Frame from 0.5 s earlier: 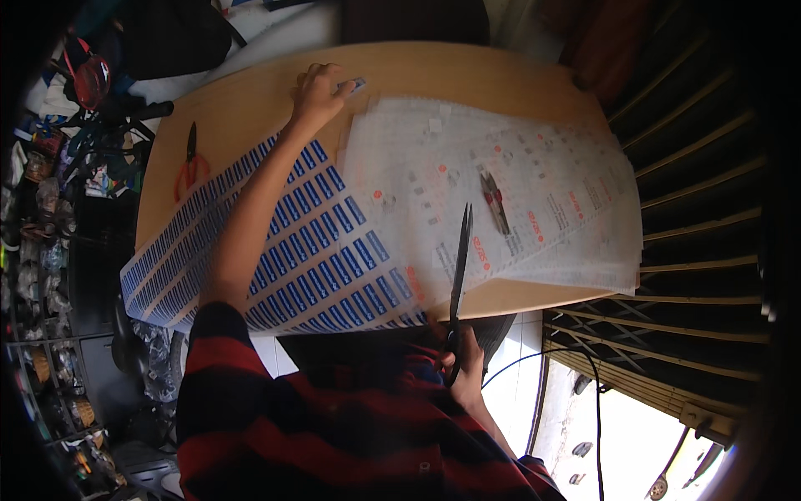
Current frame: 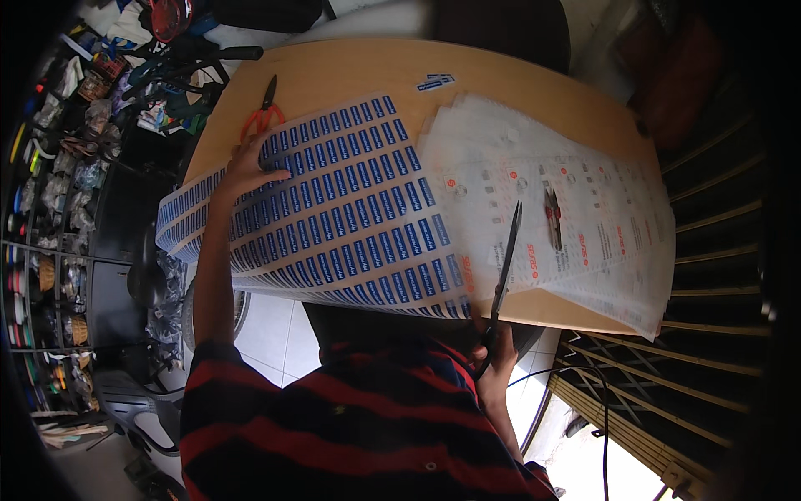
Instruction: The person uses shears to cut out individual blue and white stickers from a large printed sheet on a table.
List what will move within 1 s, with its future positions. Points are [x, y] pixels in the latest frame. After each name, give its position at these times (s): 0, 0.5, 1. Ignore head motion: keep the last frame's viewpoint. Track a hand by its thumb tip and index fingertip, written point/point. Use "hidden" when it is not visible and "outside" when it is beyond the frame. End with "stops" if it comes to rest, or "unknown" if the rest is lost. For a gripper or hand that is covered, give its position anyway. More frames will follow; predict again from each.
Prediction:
large blue and white sticker sheet: [323, 213] [330, 198] [308, 189]
large black shears: [501, 291] [515, 255] [504, 260]
left hand: [286, 177]/[268, 132] [238, 152]/[231, 145] [180, 129]/[180, 111]
right hand: [475, 348]/[487, 321] [491, 305]/[506, 297] [496, 308]/[497, 303]

